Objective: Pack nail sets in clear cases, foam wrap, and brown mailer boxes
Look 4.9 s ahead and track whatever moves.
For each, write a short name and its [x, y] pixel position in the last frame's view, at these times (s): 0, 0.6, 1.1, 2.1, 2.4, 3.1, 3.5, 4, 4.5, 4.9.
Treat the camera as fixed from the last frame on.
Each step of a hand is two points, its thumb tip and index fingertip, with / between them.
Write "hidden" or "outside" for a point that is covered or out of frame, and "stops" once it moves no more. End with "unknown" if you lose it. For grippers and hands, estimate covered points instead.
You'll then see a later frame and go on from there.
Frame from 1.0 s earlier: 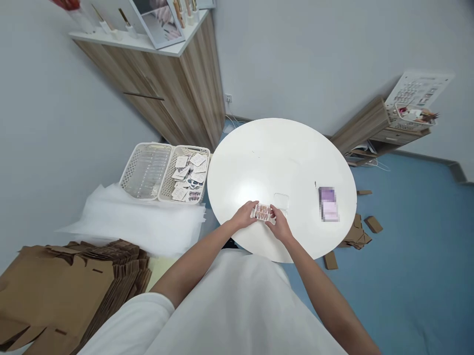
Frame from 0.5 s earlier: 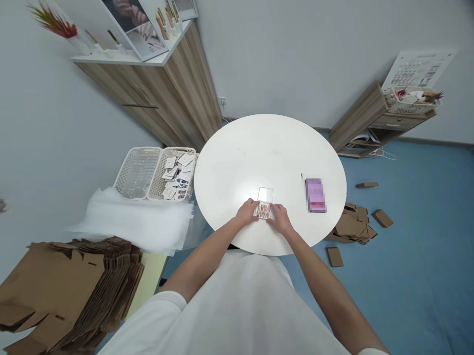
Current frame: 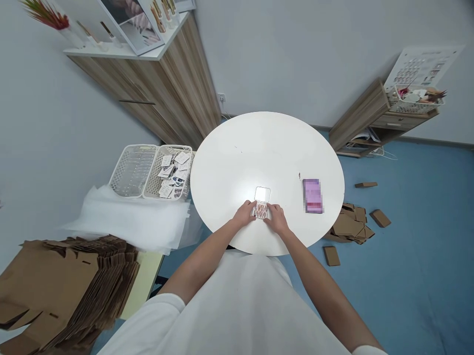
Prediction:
card of pink press-on nails: [261, 210] [260, 211] [263, 210] [268, 211] [268, 209] [267, 206] [266, 206] [258, 205] [217, 195] [201, 186]
clear plastic hinged case: [261, 204] [261, 204] [263, 204] [268, 209] [268, 208] [267, 206] [266, 207] [258, 206] [216, 195] [201, 186]
left hand: [255, 219]/[257, 203] [255, 218]/[256, 213] [255, 213]/[254, 206] [259, 213]/[259, 207] [257, 208]/[259, 204] [261, 213]/[261, 212] [260, 212]/[257, 206] [250, 212]/[248, 204] [211, 202]/[209, 196] [199, 191]/[196, 186]
right hand: [266, 220]/[267, 204] [267, 219]/[269, 207] [270, 215]/[272, 206] [288, 203]/[276, 199] [277, 209]/[278, 196] [275, 213]/[277, 207] [273, 213]/[277, 207] [263, 211]/[267, 205] [221, 203]/[225, 194] [203, 192]/[206, 186]

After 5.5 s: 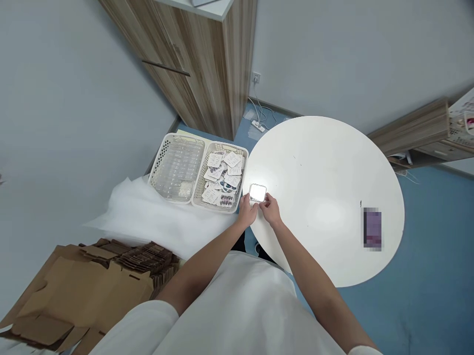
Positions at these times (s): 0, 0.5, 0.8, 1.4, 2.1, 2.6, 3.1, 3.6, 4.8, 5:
white foam wrap sheet: [164, 219] [164, 219] [164, 219] [164, 219] [164, 219] [164, 219] [166, 223] [158, 228] [147, 239] [160, 233]
left hand: [256, 204]/[250, 194] [257, 207]/[248, 195] [256, 223]/[250, 211] [211, 250]/[206, 243] [199, 247]/[192, 234] [202, 245]/[191, 232] [198, 243]/[188, 232] [186, 243]/[192, 239] [197, 253]/[194, 246] [194, 245]/[185, 238]
right hand: [261, 205]/[261, 198] [264, 210]/[269, 197] [272, 221]/[274, 207] [229, 246]/[224, 238] [194, 240]/[193, 227] [195, 235]/[202, 219] [186, 238]/[188, 229] [191, 233]/[197, 216] [194, 225]/[197, 216] [217, 221]/[214, 219]

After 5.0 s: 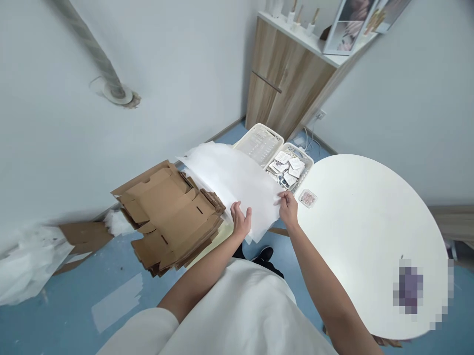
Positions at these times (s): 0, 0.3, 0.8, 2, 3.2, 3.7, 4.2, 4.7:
card of pink press-on nails: [307, 199] [307, 199] [307, 199] [307, 199] [311, 199] [322, 208] [366, 265] [363, 272]
clear plastic hinged case: [307, 199] [307, 199] [307, 199] [307, 199] [312, 199] [323, 208] [368, 266] [366, 273]
white foam wrap sheet: [241, 184] [278, 196] [340, 236] [342, 244] [349, 244] stops
left hand: [250, 209]/[242, 202] [279, 217]/[267, 205] [330, 245]/[330, 228] [330, 269]/[336, 255] [301, 207]/[298, 193] [308, 212]/[309, 202] [340, 264]/[345, 254] [336, 269]/[340, 259]
right hand: [284, 198]/[280, 195] [327, 223]/[321, 216] [372, 286]/[365, 275] [352, 287]/[353, 273] [315, 213]/[316, 204] [321, 222]/[321, 212] [361, 278]/[358, 265] [355, 284]/[351, 271]

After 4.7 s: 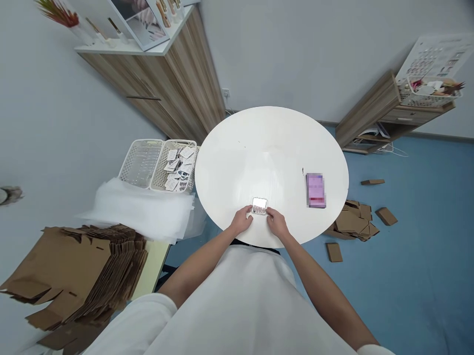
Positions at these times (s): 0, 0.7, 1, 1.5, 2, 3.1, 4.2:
left hand: [249, 218]/[252, 207] [247, 229]/[247, 223] [240, 224]/[244, 225] [241, 210]/[241, 210] [242, 211]/[249, 209] [248, 222]/[249, 218] [241, 211]/[235, 212]
right hand: [269, 218]/[265, 210] [264, 225]/[263, 226] [262, 234]/[263, 228] [269, 216]/[269, 219] [267, 217]/[261, 215] [257, 224]/[258, 223] [264, 210]/[263, 209]

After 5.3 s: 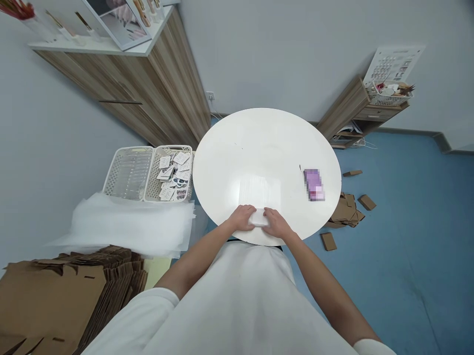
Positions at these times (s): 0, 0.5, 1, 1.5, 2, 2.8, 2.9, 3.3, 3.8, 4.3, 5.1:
white foam wrap sheet: [259, 202] [258, 202] [257, 203] [259, 201] [259, 201] [252, 199] [252, 199] [250, 201] [245, 204] [249, 201] [249, 202]
left hand: [254, 227]/[258, 214] [254, 215]/[253, 214] [243, 206]/[240, 210] [255, 218]/[259, 209] [256, 222]/[261, 211] [256, 223]/[261, 214] [255, 224]/[261, 215] [245, 214]/[232, 205] [240, 212]/[237, 213] [250, 213]/[251, 212] [245, 215]/[250, 206]
right hand: [266, 228]/[263, 216] [265, 212]/[265, 212] [272, 202]/[272, 200] [276, 212]/[285, 205] [273, 207]/[275, 204] [264, 207]/[262, 201] [264, 209]/[263, 199] [260, 214]/[259, 202] [256, 215]/[254, 203] [252, 217]/[251, 206] [254, 212]/[254, 207]

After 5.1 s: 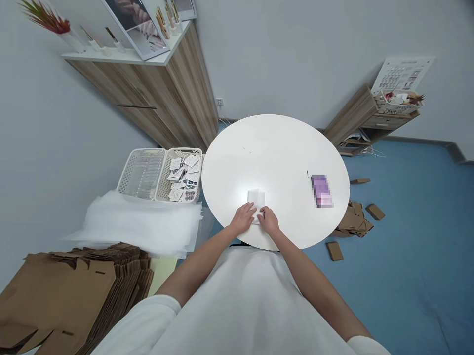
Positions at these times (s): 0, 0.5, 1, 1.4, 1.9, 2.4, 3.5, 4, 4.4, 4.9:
white foam wrap sheet: [256, 206] [256, 208] [256, 217] [257, 212] [259, 209] [260, 210] [252, 203] [213, 177] [209, 174] [209, 177]
left hand: [252, 218]/[257, 210] [253, 218]/[255, 206] [253, 233]/[256, 217] [253, 218]/[253, 214] [253, 211]/[253, 211] [253, 213]/[253, 202] [246, 209]/[244, 202] [215, 192]/[208, 182] [212, 193]/[204, 182] [211, 207]/[200, 198]
right hand: [260, 216]/[261, 211] [261, 227]/[255, 211] [261, 233]/[255, 220] [261, 212]/[258, 214] [266, 211]/[267, 208] [267, 213]/[267, 208] [260, 211]/[260, 208] [225, 189]/[225, 181] [222, 189]/[223, 179] [227, 202]/[228, 193]

